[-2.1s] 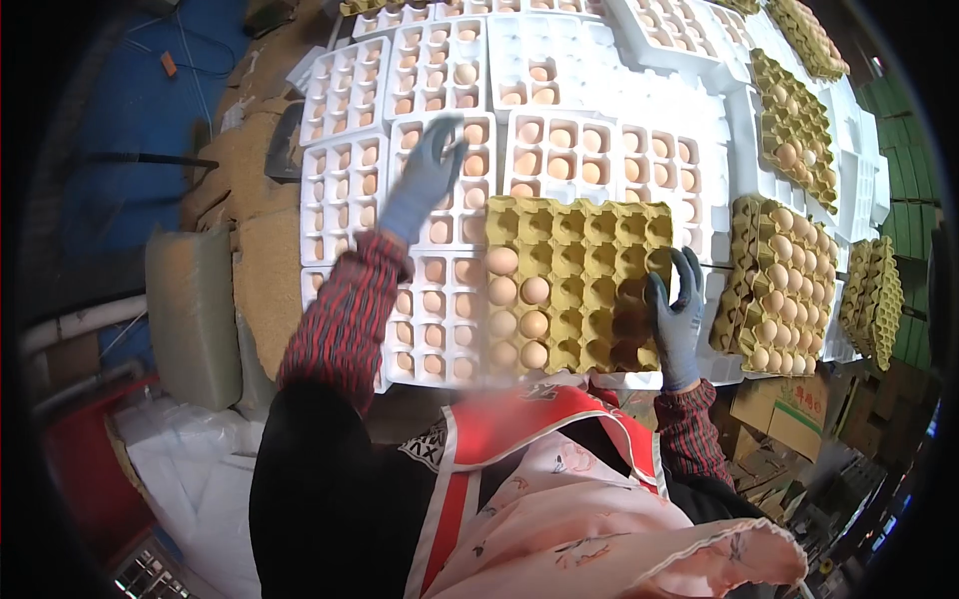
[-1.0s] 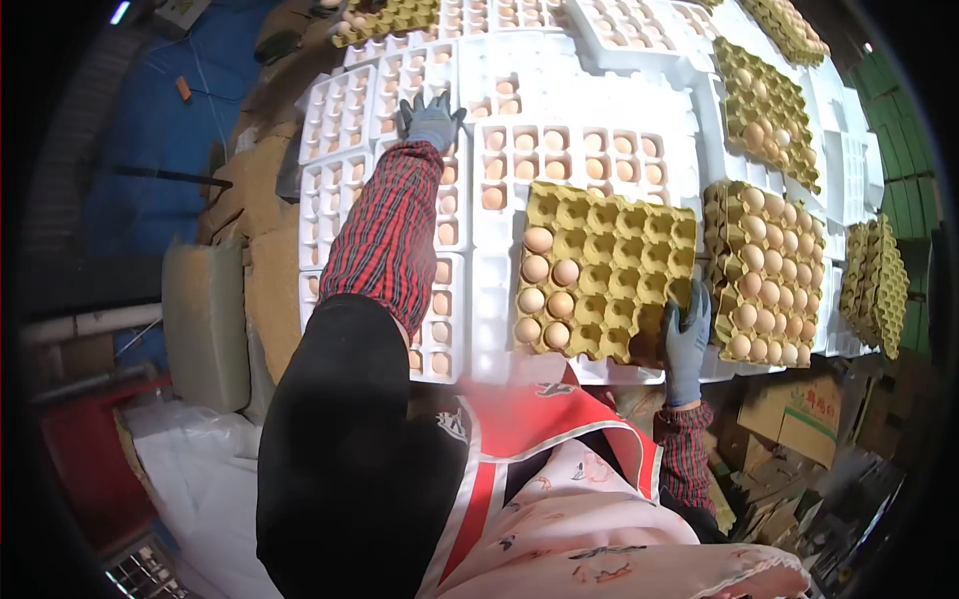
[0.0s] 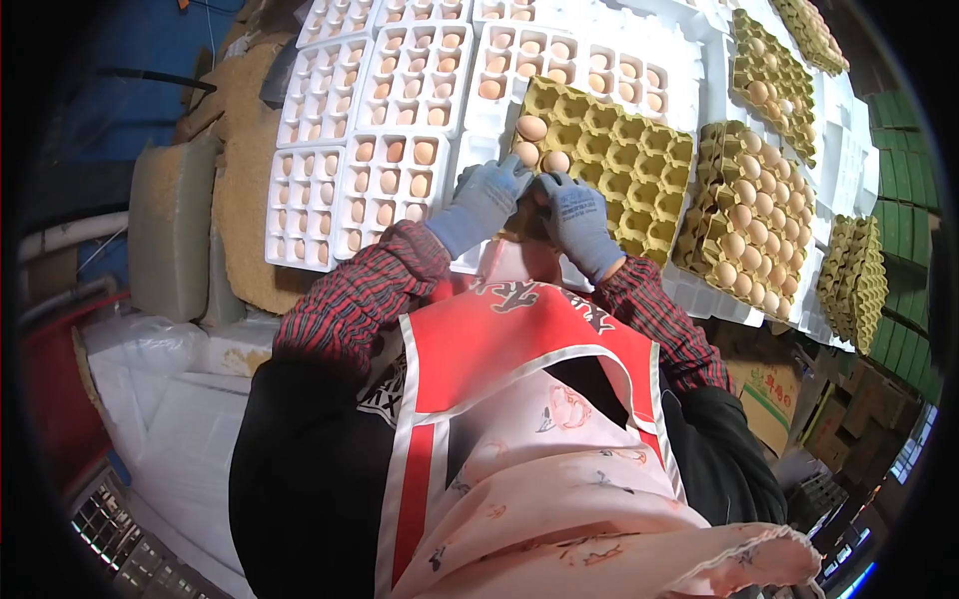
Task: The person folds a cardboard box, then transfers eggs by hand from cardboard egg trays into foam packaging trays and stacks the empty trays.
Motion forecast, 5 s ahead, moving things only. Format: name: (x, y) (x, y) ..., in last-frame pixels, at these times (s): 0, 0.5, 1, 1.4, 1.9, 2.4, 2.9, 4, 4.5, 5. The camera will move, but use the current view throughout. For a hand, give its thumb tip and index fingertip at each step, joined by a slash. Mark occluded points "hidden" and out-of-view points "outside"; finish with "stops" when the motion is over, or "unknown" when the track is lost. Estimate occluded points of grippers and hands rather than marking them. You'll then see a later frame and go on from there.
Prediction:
yellow cardboard egg tray: (599, 168) (599, 168) (599, 168) (599, 168) (599, 168) (599, 168) (590, 174) (867, 281) stops
handful of brown eggs: (509, 183) (451, 210) (414, 231) (484, 111) hidden hidden hidden hidden hidden hidden
handful of brown eggs: (545, 186) (557, 159) (463, 190) (468, 217) (468, 217) (468, 217) hidden hidden hidden hidden
brown egg: (532, 129) (532, 129) (532, 129) (532, 129) (537, 122) outside hidden hidden hidden hidden
brown egg: (526, 153) (526, 153) (526, 153) (524, 151) (583, 100) (605, 65) hidden hidden hidden hidden
handful of brown eggs: hidden hidden hidden hidden hidden hidden hidden hidden (791, 311) (793, 286)
left hand: (513, 202)/(520, 176) (465, 220)/(464, 194) (400, 227)/(412, 207) (496, 119)/(497, 88) (527, 139)/(537, 122) outside (524, 121)/(520, 110) (731, 280)/(724, 253) (784, 327)/(797, 302) (792, 297)/(795, 280)
right hand: (544, 209)/(547, 186) (562, 172)/(563, 150) (464, 191)/(453, 170) (518, 192)/(514, 155) (586, 100)/(598, 91) (593, 60)/(603, 47) (662, 223)/(690, 211) (887, 319)/(889, 319) (841, 319)/(849, 298) (800, 298)/(807, 284)

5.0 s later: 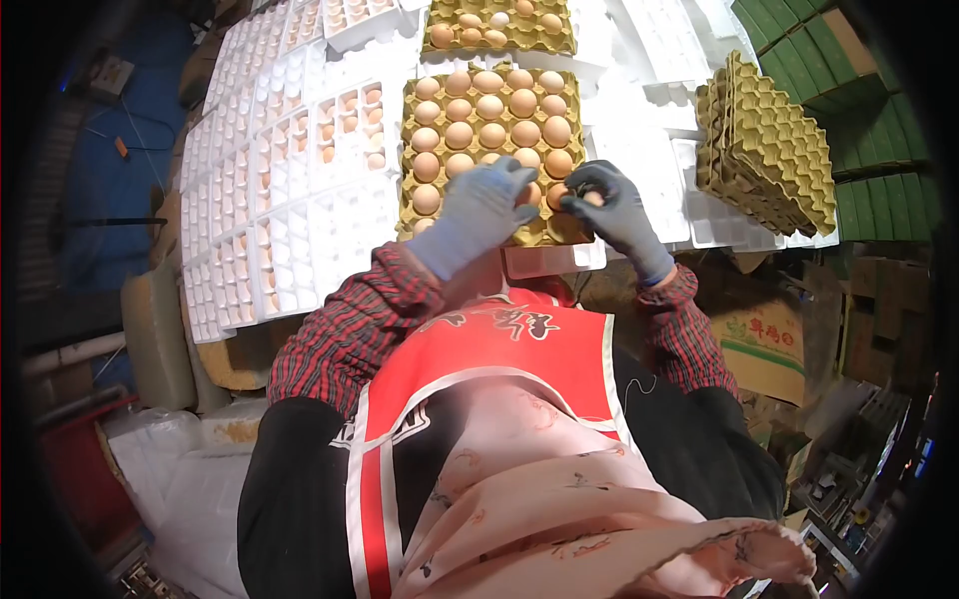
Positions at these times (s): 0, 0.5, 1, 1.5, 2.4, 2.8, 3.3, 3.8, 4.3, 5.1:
handful of brown eggs: (524, 195) (521, 148) (422, 185) (303, 292) hidden hidden hidden hidden hidden hidden
handful of brown eggs: (578, 198) (558, 157) (560, 156) (296, 269) hidden hidden hidden hidden hidden hidden
handful of brown eggs: hidden hidden hidden hidden (372, 224) (408, 230) (438, 219) (414, 171) (399, 170) (245, 214)
handful of brown eggs: hidden hidden hidden hidden (407, 219) (471, 227) (479, 194) (440, 182) (346, 127) (265, 178)
left hand: (532, 208)/(523, 185) (524, 174)/(517, 159) (429, 202)/(415, 173) (305, 301)/(295, 291) (292, 242)/(274, 231) (419, 254)/(421, 214) (460, 254)/(461, 223) (429, 202)/(427, 191) (414, 213)/(412, 209) (265, 205)/(259, 195)
right hand: (568, 203)/(570, 180) (561, 171)/(552, 137) (570, 165)/(566, 136) (303, 271)/(287, 259) (302, 270)/(299, 247) (486, 249)/(483, 213) (487, 203)/(484, 173) (465, 209)/(455, 180) (360, 142)/(364, 106) (279, 187)/(273, 166)

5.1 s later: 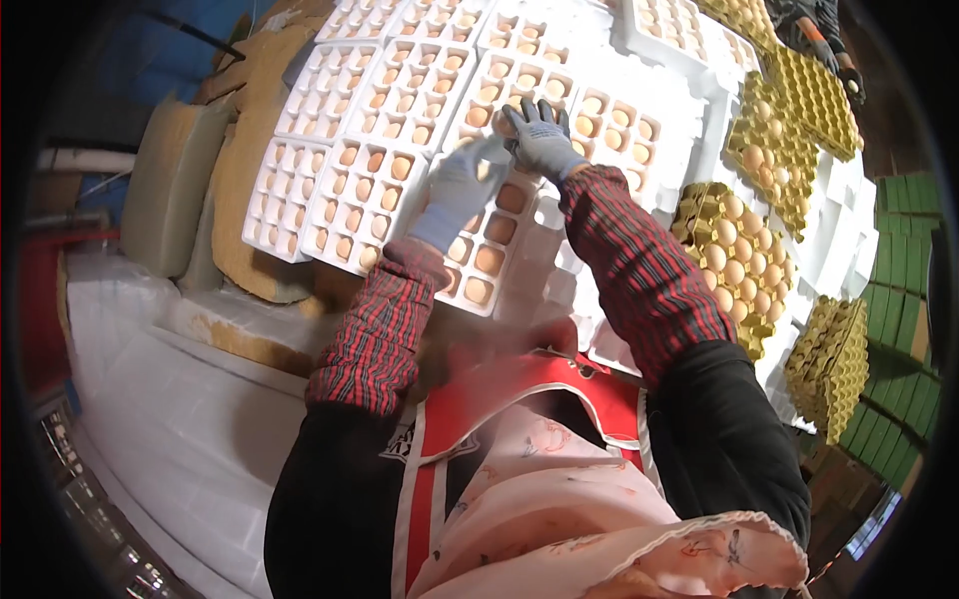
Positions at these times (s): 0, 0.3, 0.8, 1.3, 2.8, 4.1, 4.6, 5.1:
handful of brown eggs: hidden hidden (727, 272) (723, 293) (518, 298) hidden hidden hidden
handful of brown eggs: hidden hidden (748, 324) (769, 299) (555, 308) hidden hidden hidden
handful of brown eggs: hidden hidden hidden hidden hidden (776, 255) (779, 253) (624, 217)
handful of brown eggs: hidden hidden hidden hidden hidden (799, 297) (794, 268) (737, 255)
left hand: (503, 166)/(495, 143) (516, 140)/(511, 112) (701, 312)/(723, 287) (717, 315)/(725, 302) (532, 308)/(533, 287) (768, 283)/(774, 270) (766, 289)/(770, 269) (637, 239)/(623, 202)
right hand: (504, 143)/(509, 112) (556, 307)/(550, 272) (743, 337)/(755, 319) (761, 309)/(765, 301) (556, 305)/(552, 270) (795, 304)/(801, 284) (794, 271)/(797, 263) (740, 268)/(738, 239)

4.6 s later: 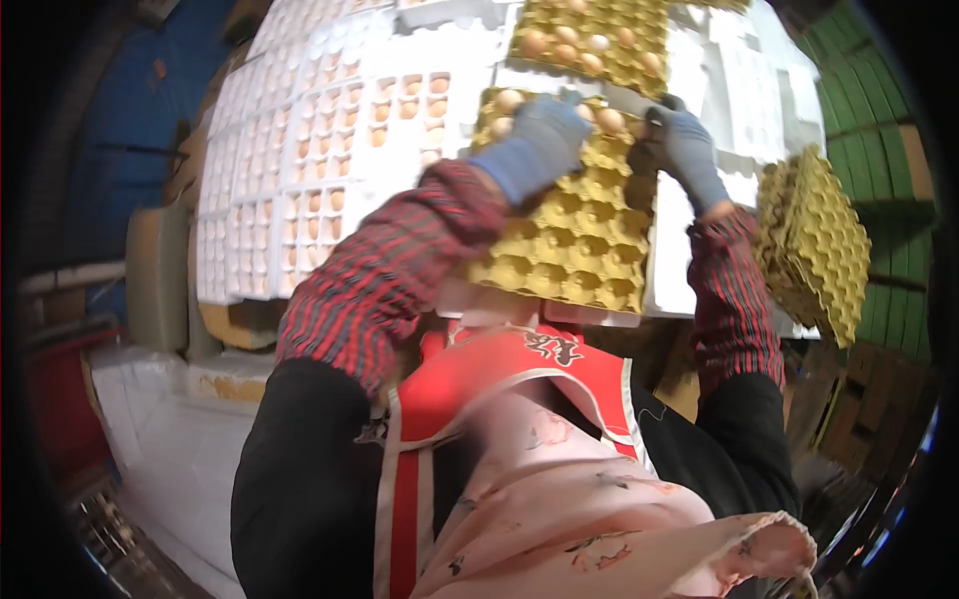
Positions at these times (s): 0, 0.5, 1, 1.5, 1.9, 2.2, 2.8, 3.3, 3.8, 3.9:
handful of brown eggs: (574, 114) (372, 173) (351, 202) hidden hidden hidden hidden hidden hidden hidden
handful of brown eggs: (647, 127) (439, 142) (366, 190) hidden hidden hidden hidden hidden hidden hidden
handful of brown eggs: hidden hidden hidden (480, 113) (503, 101) (508, 99) (523, 85) (429, 117) (363, 139) hidden
handful of brown eggs: hidden hidden hidden (513, 129) (616, 119) (610, 121) (569, 108) (532, 92) (460, 121) (465, 120)
left hand: (578, 163)/(579, 139) (388, 185)/(371, 161) (364, 215)/(362, 191) (414, 209)/(407, 170) (508, 144)/(513, 120) (516, 107)/(509, 86) (544, 100)/(549, 65) (444, 129)/(429, 111) (376, 163)/(380, 148) (379, 139)/(378, 123)
right hand: (647, 130)/(651, 120) (440, 152)/(442, 127) (364, 201)/(357, 177) (507, 152)/(505, 118) (627, 115)/(626, 106) (615, 136)/(610, 104) (581, 122)/(576, 110) (531, 82)/(533, 81) (464, 127)/(462, 120) (461, 113)/(462, 108)

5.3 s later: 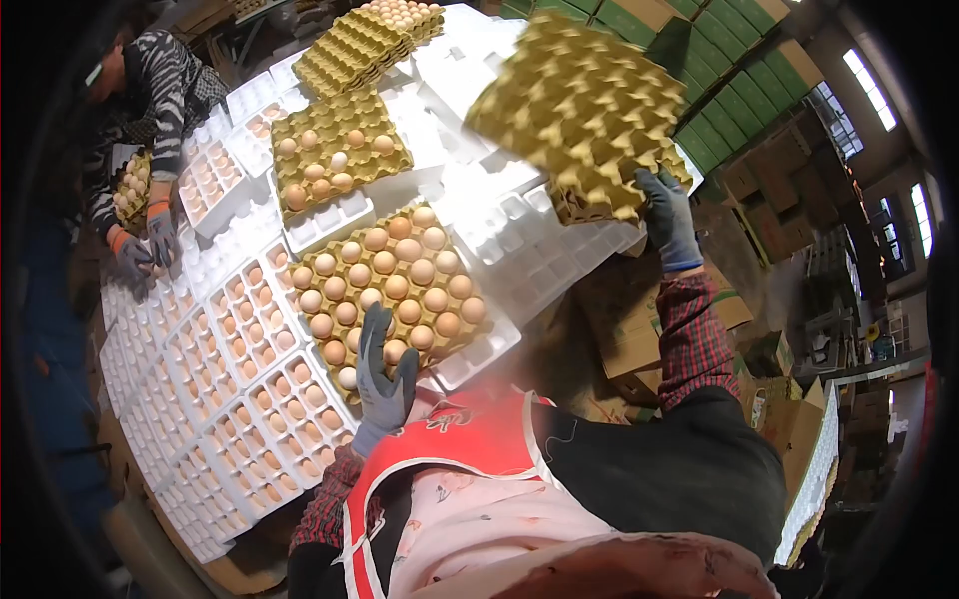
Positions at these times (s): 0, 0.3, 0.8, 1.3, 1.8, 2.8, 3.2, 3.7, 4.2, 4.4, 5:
yellow cardboard egg tray: (581, 108) (616, 136) (614, 137) stops
yellow cardboard egg tray: (581, 108) (620, 136) (615, 139) stops
handful of brown eggs: hidden hidden (478, 311) (472, 314) (455, 288) (475, 239) (486, 238) (435, 230) (255, 266) (207, 248) (217, 256)
handful of brown eggs: hidden hidden (453, 324) (437, 327) (432, 316) (421, 289) (405, 249) (256, 268) (178, 286) hidden hidden
left hand: (411, 353)/(385, 315) (473, 343)/(454, 315) (449, 375)/(433, 358) (450, 336)/(444, 319) (453, 352)/(448, 322) (442, 302)/(435, 290) (421, 273)/(417, 255) (269, 272)/(249, 263) (190, 278)/(185, 275) (194, 259)/(190, 259) (193, 266)/(191, 252)
right hand: (637, 171)/(634, 163) (618, 160)/(616, 160) (610, 163)/(613, 182) (478, 322)/(469, 299) (461, 293)/(447, 275) (488, 219)/(461, 222) (499, 210)/(472, 223) (448, 206)/(417, 216) (243, 267)/(247, 261) (200, 258)/(210, 248) (213, 298)/(208, 284)

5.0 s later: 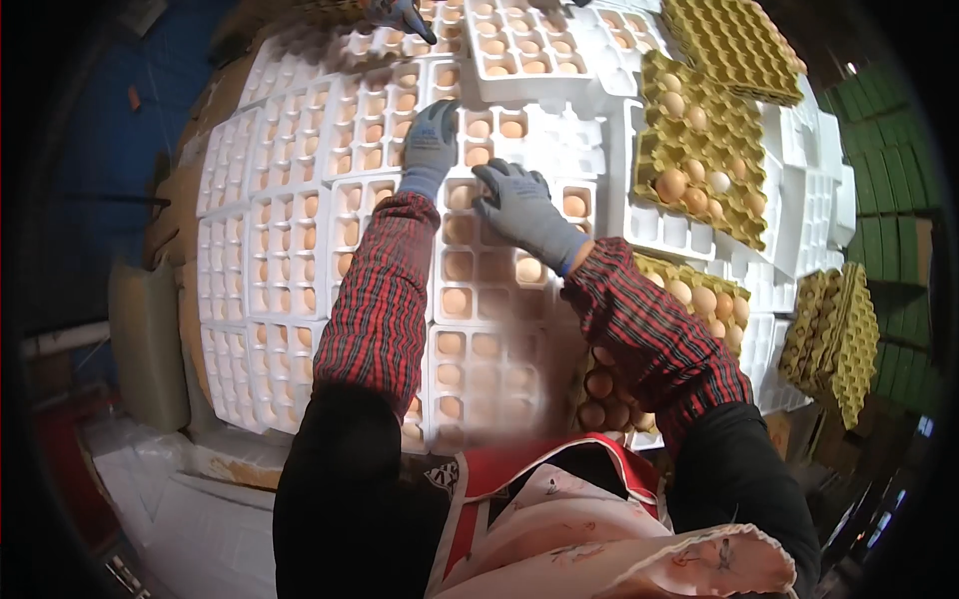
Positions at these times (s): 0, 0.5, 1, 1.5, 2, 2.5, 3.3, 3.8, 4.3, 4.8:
handful of brown eggs: hidden (686, 416) (661, 415) (660, 393) (726, 396) (677, 361) (583, 127) hidden hidden hidden
handful of brown eggs: hidden (607, 422) (597, 422) (617, 415) (621, 424) (592, 375) (512, 126) hidden hidden hidden
left hand: (449, 121)/(457, 102) (618, 314)/(621, 284) (596, 439)/(607, 417) (611, 438)/(629, 418) (627, 444)/(632, 419) (585, 411)/(592, 381) (542, 145)/(530, 122) (613, 101)/(606, 89) (679, 225)/(700, 204) (658, 154)/(628, 126)
right hand: (481, 202)/(478, 175) (697, 406)/(707, 383) (654, 436)/(650, 423) (660, 410)/(664, 389) (730, 394)/(723, 364) (675, 375)/(680, 350) (556, 138)/(574, 109) (777, 222)/(788, 214) (756, 214)/(763, 210) (757, 213)/(751, 227)

